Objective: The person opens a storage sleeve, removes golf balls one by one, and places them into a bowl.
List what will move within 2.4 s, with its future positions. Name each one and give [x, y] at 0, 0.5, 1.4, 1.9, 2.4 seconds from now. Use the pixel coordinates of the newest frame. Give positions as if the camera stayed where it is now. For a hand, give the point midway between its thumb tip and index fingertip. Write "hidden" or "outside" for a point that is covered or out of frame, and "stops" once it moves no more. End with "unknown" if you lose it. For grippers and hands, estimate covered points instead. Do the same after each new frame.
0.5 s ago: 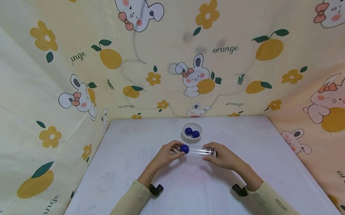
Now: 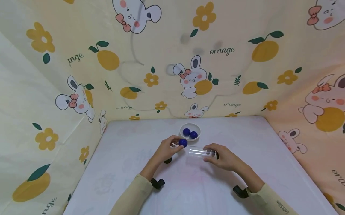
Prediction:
blue golf ball: [183, 143] [183, 137] [187, 134] stops
left hand: [187, 143] [187, 137] [190, 134] [189, 134] [185, 135]

